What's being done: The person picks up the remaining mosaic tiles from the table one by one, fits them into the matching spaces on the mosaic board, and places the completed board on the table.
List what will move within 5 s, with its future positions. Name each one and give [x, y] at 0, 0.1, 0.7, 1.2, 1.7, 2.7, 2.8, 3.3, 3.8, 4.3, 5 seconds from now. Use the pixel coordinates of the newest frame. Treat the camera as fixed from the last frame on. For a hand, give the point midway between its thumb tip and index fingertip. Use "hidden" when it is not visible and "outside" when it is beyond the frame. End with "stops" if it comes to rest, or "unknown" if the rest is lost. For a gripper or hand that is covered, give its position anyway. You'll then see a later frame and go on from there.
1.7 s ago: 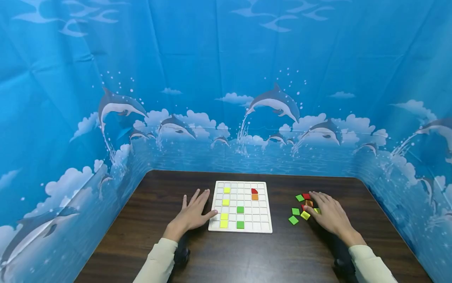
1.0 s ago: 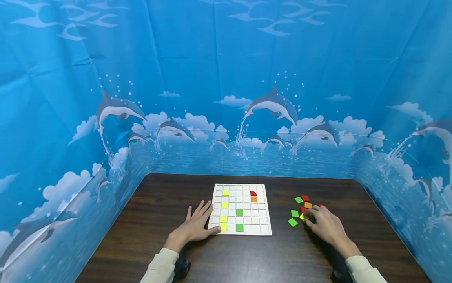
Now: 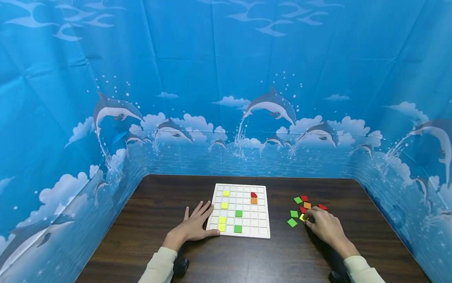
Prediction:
yellow square tile: [302, 218] [302, 218] [290, 211] [272, 207] [260, 204] [242, 201] [240, 201] [233, 200] [228, 198] stops
right hand: [299, 223] [299, 223] [287, 215] [270, 212] [257, 209] [238, 205] [237, 204] [230, 202] [224, 201] stops

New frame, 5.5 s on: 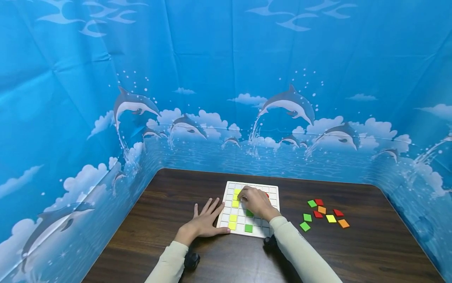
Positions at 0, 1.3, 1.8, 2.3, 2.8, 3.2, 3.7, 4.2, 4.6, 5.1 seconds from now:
right hand: [234, 199] [267, 198] [290, 202] [312, 207] [331, 214] [327, 221] [326, 223] [324, 224] [324, 223] [320, 219]

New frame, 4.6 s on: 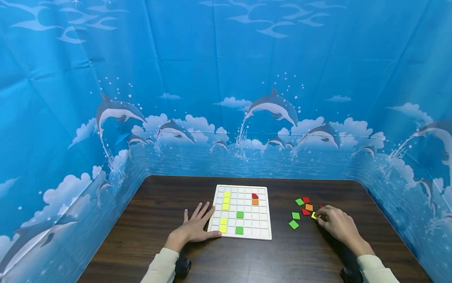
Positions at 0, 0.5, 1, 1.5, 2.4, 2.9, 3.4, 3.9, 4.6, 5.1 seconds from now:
yellow square tile: [314, 215] [311, 213] [305, 209] [297, 205] [274, 205] [260, 205] [251, 205] [241, 207] [230, 211] [226, 211]
right hand: [311, 220] [308, 216] [302, 214] [294, 210] [271, 210] [257, 210] [247, 209] [236, 210] [226, 213] [221, 214]

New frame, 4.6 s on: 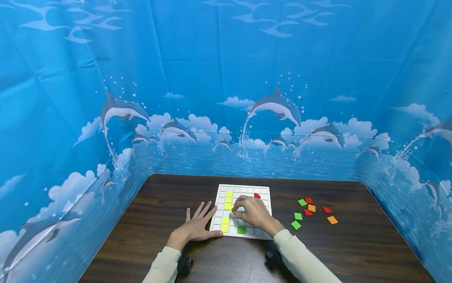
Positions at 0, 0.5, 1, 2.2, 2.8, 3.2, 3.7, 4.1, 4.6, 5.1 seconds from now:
right hand: [228, 213] [223, 213] [222, 215] [225, 216] [244, 211] [263, 207] [292, 203] [307, 205] [308, 211] [308, 212]

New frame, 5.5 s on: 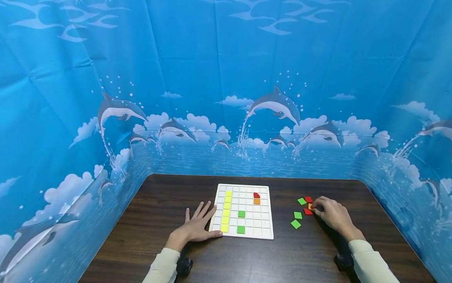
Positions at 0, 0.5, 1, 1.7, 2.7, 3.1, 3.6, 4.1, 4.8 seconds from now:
orange square tile: [310, 206] [310, 206] [305, 204] [293, 200] [272, 197] [264, 196] [256, 195] [249, 194] [243, 195]
right hand: [308, 212] [307, 210] [303, 208] [290, 204] [268, 202] [260, 201] [252, 199] [246, 198] [238, 197]

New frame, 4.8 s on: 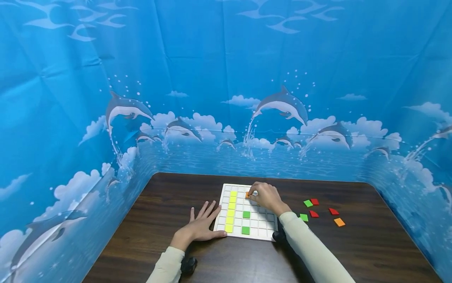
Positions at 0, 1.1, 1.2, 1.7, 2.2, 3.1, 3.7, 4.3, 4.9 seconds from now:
right hand: [243, 198] [242, 200] [243, 199] [250, 197] [263, 198] [299, 204] [323, 213] [333, 223] [334, 225]

